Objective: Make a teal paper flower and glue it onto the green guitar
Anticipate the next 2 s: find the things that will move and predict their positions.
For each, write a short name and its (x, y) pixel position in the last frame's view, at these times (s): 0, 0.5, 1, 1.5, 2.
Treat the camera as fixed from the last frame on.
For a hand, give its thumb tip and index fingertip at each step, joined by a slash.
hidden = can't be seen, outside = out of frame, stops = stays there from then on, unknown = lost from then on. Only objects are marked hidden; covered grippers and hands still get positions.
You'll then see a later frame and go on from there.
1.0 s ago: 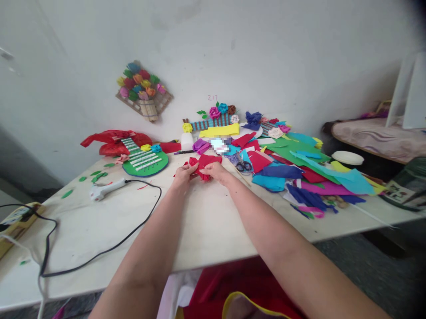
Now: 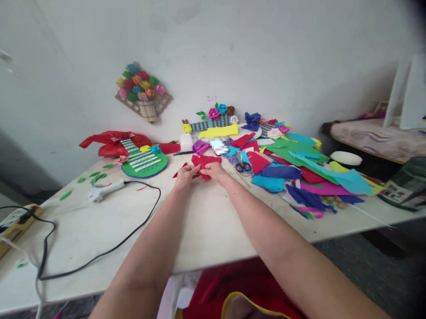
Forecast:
right hand: (197, 171)/(205, 172) (198, 172)/(201, 173) (197, 173)/(197, 174) (195, 175)/(198, 177) (199, 171)/(200, 172)

